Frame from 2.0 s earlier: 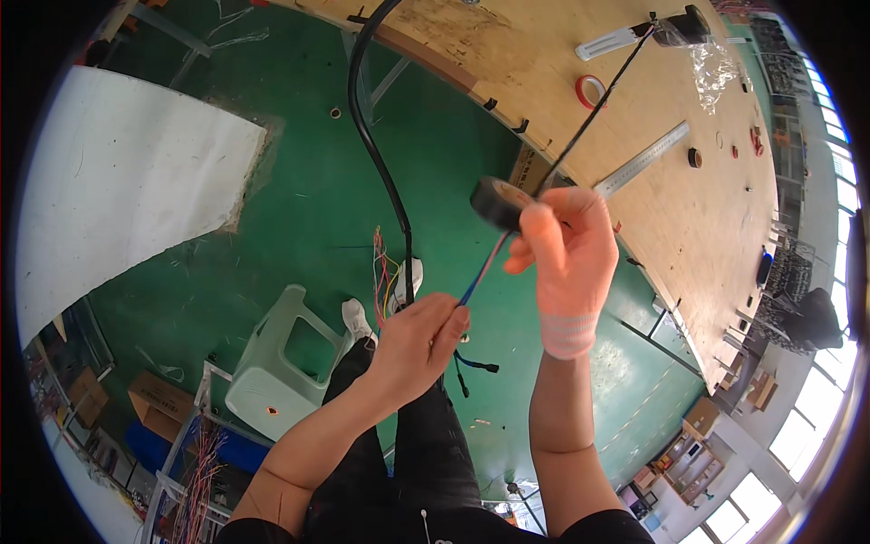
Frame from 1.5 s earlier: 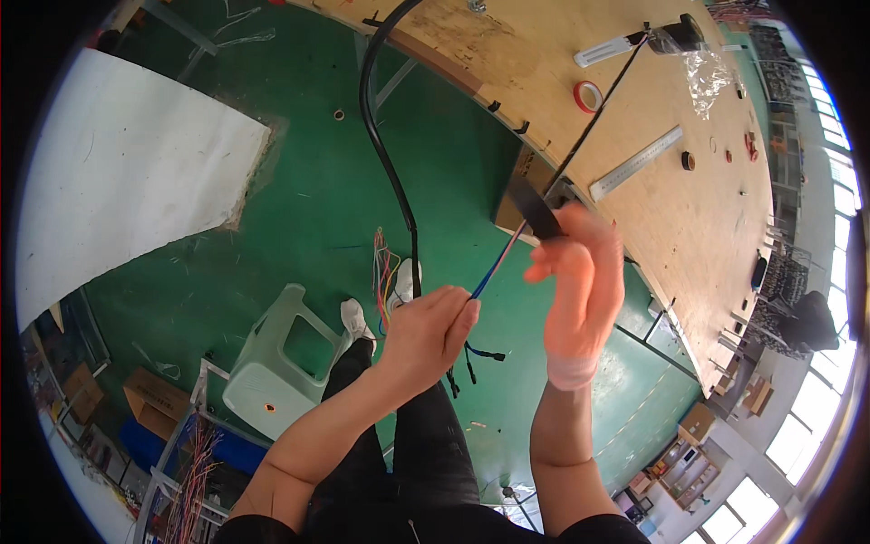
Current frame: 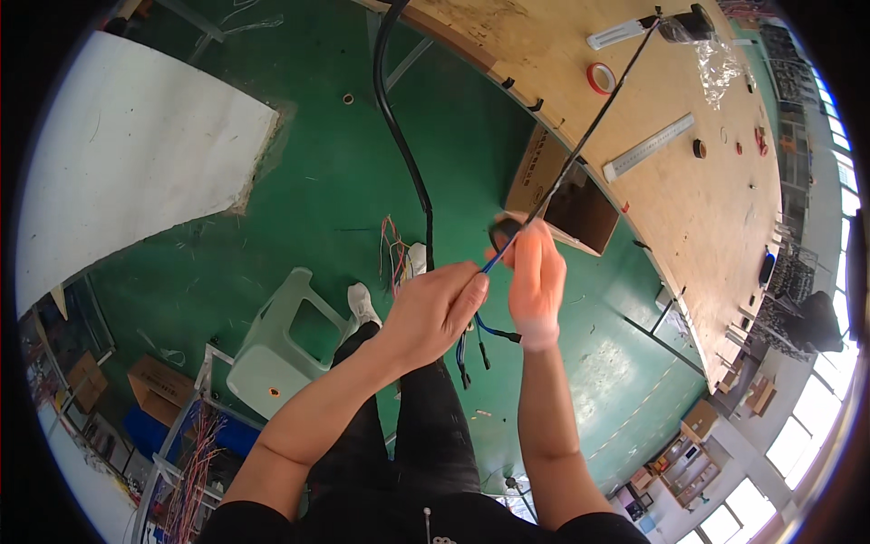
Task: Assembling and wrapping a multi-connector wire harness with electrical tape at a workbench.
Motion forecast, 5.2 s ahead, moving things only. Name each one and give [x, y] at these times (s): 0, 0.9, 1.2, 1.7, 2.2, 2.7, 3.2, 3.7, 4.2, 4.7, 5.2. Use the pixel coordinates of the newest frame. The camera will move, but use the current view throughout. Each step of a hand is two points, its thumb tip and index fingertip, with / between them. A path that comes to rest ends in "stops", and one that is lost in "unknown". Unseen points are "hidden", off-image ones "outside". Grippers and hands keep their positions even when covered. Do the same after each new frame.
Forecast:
black electrical tape roll: [506, 235] [497, 271] [463, 234] [461, 240] [458, 246] [444, 253] [430, 253] [455, 261] [456, 264] [469, 275] [482, 313]
black wire harness with taped branches: [451, 294] [444, 302] [448, 298] [440, 298] [440, 304] [434, 305] [428, 303] [435, 301] [443, 310] [456, 296] [422, 308]
left hand: [483, 283]/[470, 297] [486, 296]/[463, 296] [488, 311]/[468, 298] [478, 310]/[459, 293] [477, 307]/[457, 298] [474, 311]/[454, 297] [465, 308]/[449, 286] [458, 303]/[449, 316] [470, 306]/[461, 312] [460, 280]/[464, 331] [449, 302]/[448, 282]
right hand: [508, 237]/[503, 220] [499, 276]/[488, 265] [488, 239]/[500, 214] [468, 258]/[485, 242] [470, 262]/[484, 248] [478, 262]/[484, 253] [474, 287]/[462, 280] [472, 322]/[476, 286] [488, 251]/[490, 250] [488, 286]/[506, 243] [491, 323]/[507, 310]

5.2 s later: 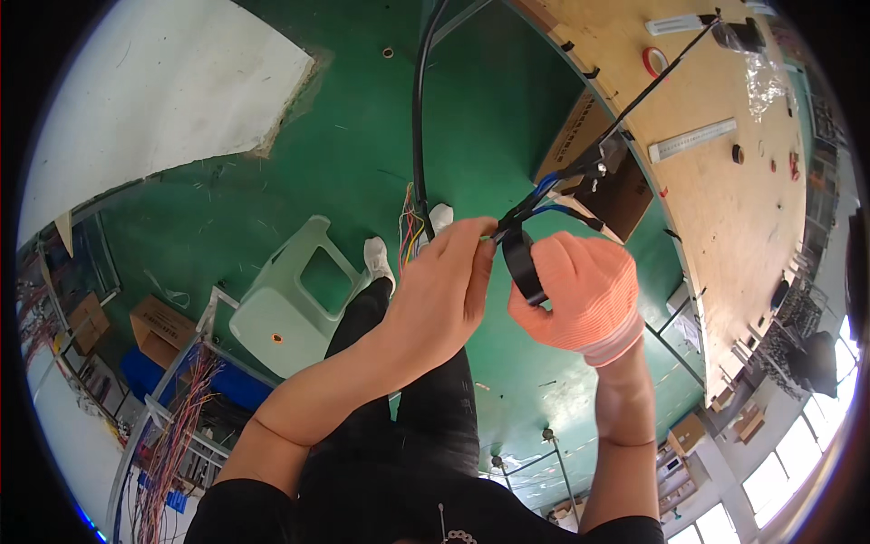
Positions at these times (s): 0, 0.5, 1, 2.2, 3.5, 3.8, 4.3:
black electrical tape roll: [523, 267] [513, 260] [514, 263] [472, 193] [531, 285] stops
black wire harness with taped branches: [459, 253] [457, 254] [459, 249] [441, 264] [423, 299] [424, 298] [423, 308]
left hand: [490, 251]/[491, 230] [521, 270]/[501, 208] [531, 286]/[500, 217] [472, 234]/[481, 279] [448, 313]/[445, 290] [431, 310]/[427, 294] [444, 313]/[444, 294]
right hand: [528, 280]/[549, 267] [506, 279]/[536, 257] [549, 221]/[541, 173] [512, 249]/[523, 207] [459, 302]/[467, 272] [456, 300]/[444, 278] [421, 318]/[433, 326]

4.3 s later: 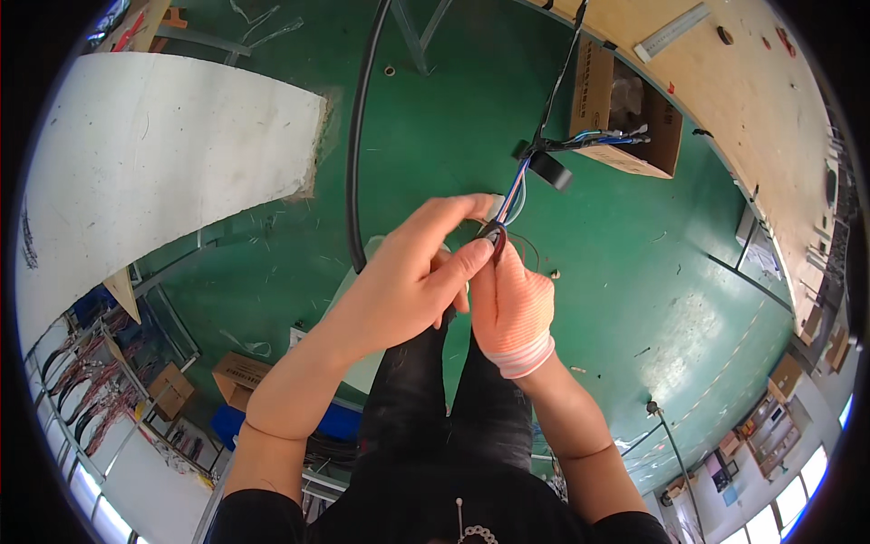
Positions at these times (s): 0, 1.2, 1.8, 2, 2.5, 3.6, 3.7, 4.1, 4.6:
black electrical tape roll: [544, 166] [487, 178] [474, 170] [485, 160] [507, 171] [505, 211] [489, 232] [466, 181] [459, 182]
black wire harness with taped branches: [469, 248] [448, 249] [456, 249] [469, 251] [473, 250] [461, 241] [450, 245] [461, 245] [458, 246]
left hand: [483, 236]/[482, 223] [486, 234]/[463, 241] [491, 237]/[470, 246] [507, 240]/[487, 246] [507, 237]/[487, 242] [482, 235]/[474, 230] [473, 236]/[464, 234] [488, 235]/[478, 232] [488, 241]/[476, 243]
right hand: [474, 264]/[487, 271] [505, 203]/[513, 182] [511, 214]/[518, 195] [504, 149]/[485, 151] [498, 158]/[494, 162] [501, 222]/[499, 220] [500, 245]/[505, 231] [475, 189]/[475, 173] [471, 218]/[488, 192]

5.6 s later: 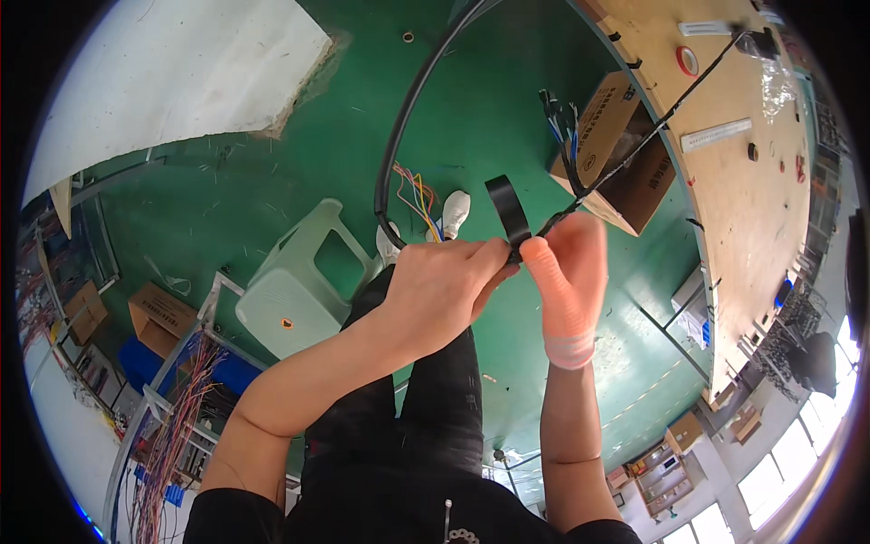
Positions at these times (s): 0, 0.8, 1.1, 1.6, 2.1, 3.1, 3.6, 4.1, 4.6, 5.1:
black electrical tape roll: [507, 211] [555, 268] [556, 276] [506, 265] [511, 235] [519, 227] [504, 233] [539, 235] [521, 268] [536, 281]
black wire harness with taped branches: [465, 261] [498, 243] [527, 231] [526, 230] [493, 207] [494, 208] [475, 198] [485, 213] [502, 214] [507, 224]
left hand: [506, 271]/[483, 271] [548, 274]/[496, 232] [574, 287]/[542, 225] [586, 280]/[530, 248] [496, 220]/[550, 259] [487, 211]/[549, 247] [472, 235]/[516, 222] [501, 217]/[492, 208] [509, 245]/[512, 232] [502, 242]/[505, 237]
right hand: [538, 243]/[539, 221] [538, 304]/[564, 275] [552, 294]/[582, 286] [527, 279]/[559, 268] [377, 128]/[367, 149] [408, 82]/[387, 100] [420, 85]/[401, 102] [399, 111]/[385, 123] [528, 233]/[538, 204] [511, 295]/[529, 291]

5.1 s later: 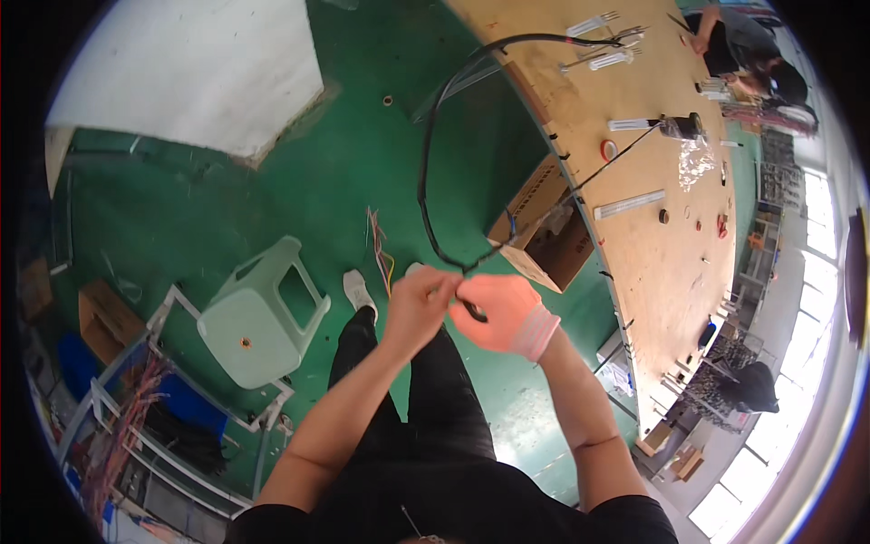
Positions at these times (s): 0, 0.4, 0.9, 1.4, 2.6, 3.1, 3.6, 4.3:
black electrical tape roll: [474, 305] [603, 192] [669, 158] hidden hidden hidden hidden hidden
black wire harness with taped branches: [455, 265] [429, 238] [543, 81] [586, 314] hidden hidden hidden hidden
left hand: [451, 278]/[453, 275] [405, 262]/[423, 275] [349, 230]/[373, 213] [433, 405]/[429, 396] unknown
right hand: [458, 311]/[470, 310] [588, 185]/[597, 173] [701, 151]/[685, 153] outside outside unknown

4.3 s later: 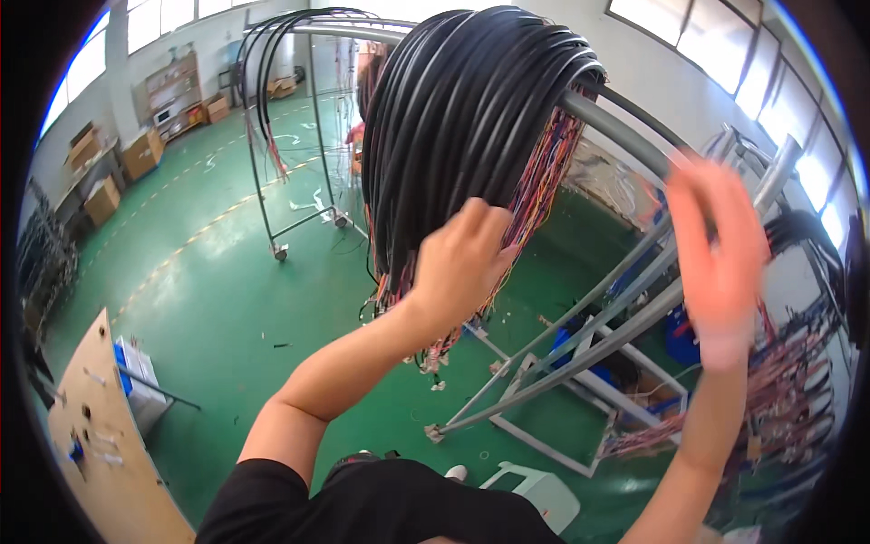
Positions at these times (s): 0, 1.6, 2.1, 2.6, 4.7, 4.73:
black sleeved wire harness with white connectors: [523, 150] [292, 453] outside hidden hidden hidden
left hand: [507, 244]/[500, 218] outside unknown
right hand: [689, 202]/[695, 174] [605, 62]/[608, 58] outside outside unknown

